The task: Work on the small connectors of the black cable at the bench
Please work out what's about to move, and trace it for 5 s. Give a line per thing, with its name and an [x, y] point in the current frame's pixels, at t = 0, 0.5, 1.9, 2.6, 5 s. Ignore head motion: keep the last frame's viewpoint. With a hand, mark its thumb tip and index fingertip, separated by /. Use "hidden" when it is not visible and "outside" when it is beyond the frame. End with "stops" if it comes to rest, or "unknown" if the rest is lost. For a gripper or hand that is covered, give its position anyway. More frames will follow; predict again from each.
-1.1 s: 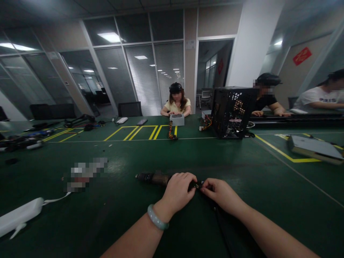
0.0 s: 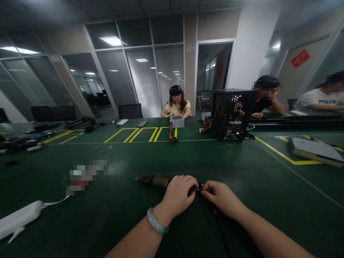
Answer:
left hand: [194, 191]/[198, 187] [194, 191]/[197, 189] [192, 193]/[198, 184] [204, 209]/[207, 192] [205, 209]/[207, 190]
right hand: [203, 192]/[204, 195] [203, 191]/[203, 194] [200, 188]/[197, 187] unknown

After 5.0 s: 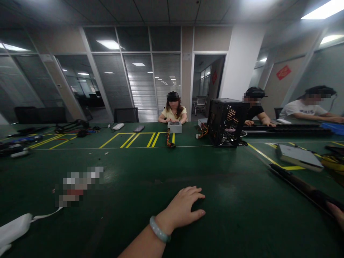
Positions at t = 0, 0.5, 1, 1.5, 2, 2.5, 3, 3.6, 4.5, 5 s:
black electric screwdriver with cable: hidden hidden [272, 189] [170, 183] [163, 186] stops
left hand: [205, 215]/[206, 196] [205, 216]/[206, 197] [206, 211]/[208, 193] [195, 193]/[199, 180] [190, 187]/[194, 176] [191, 193]/[194, 187] [187, 195]/[189, 189] [188, 193]/[190, 189] stops

